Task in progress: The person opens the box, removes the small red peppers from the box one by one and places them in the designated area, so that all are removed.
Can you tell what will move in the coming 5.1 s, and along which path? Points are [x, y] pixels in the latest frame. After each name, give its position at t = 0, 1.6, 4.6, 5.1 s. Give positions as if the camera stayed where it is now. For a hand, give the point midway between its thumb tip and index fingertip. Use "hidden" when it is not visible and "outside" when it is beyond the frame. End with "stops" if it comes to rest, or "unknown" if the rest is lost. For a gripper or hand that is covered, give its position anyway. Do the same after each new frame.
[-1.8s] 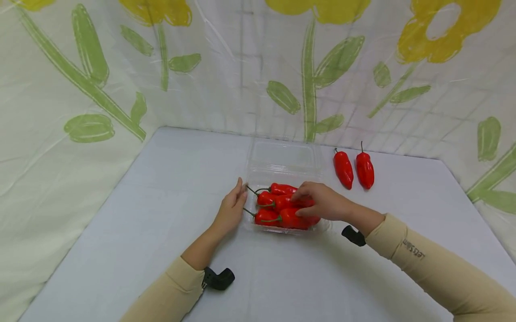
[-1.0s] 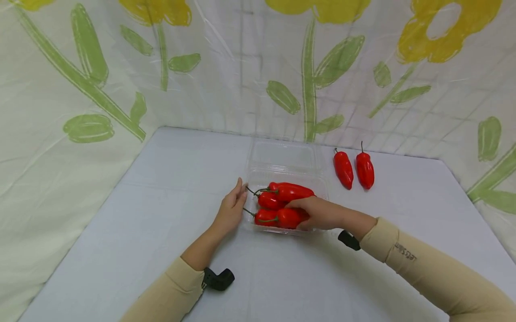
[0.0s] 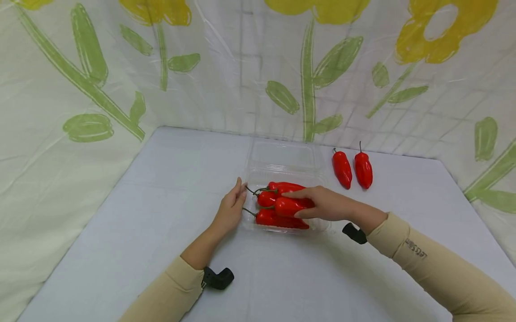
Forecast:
red pepper: [294, 207] [345, 183] hidden [387, 171]
right hand: [286, 208] [339, 177] unknown

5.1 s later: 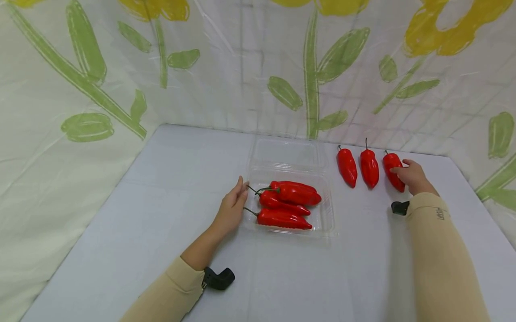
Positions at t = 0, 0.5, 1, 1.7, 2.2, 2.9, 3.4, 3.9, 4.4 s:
right hand: [397, 165] [408, 150] [387, 136] [345, 137] [316, 152] [280, 178] [275, 197] [280, 198] [281, 198]

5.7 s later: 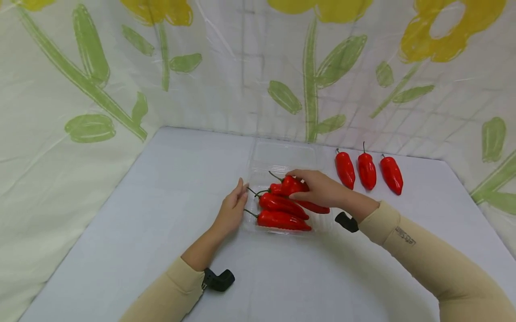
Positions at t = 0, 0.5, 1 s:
red pepper: [303, 193] [313, 191] [345, 183]
right hand: [284, 189] [295, 179] [327, 170]

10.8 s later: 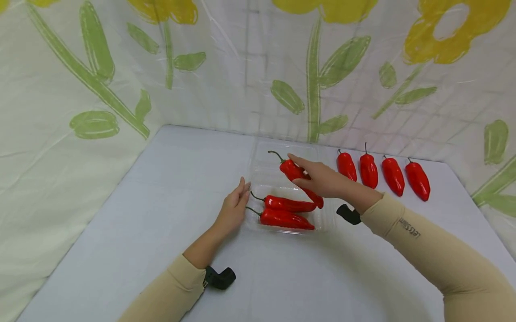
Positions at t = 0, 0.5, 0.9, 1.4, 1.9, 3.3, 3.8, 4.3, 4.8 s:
red pepper: [300, 181] [332, 182] [354, 189] [366, 202] [365, 215] [357, 222] [357, 222] [357, 220] [356, 225]
right hand: [288, 170] [323, 166] [347, 172] [359, 187] [357, 199] [358, 210] [355, 209] [355, 208] [360, 194]

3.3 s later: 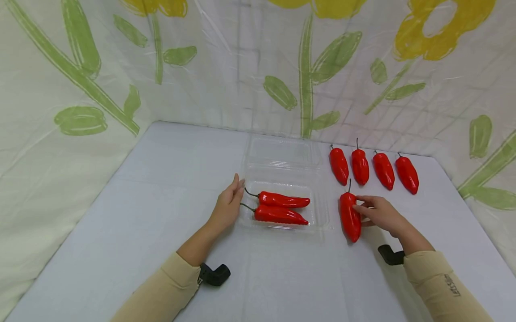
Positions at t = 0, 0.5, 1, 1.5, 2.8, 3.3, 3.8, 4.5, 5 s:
red pepper: [350, 216] [350, 217] [351, 214] [350, 196] stops
right hand: [350, 205] [348, 204] [347, 203] [352, 189] [295, 180] [276, 186] [271, 192] [267, 200] [266, 199]

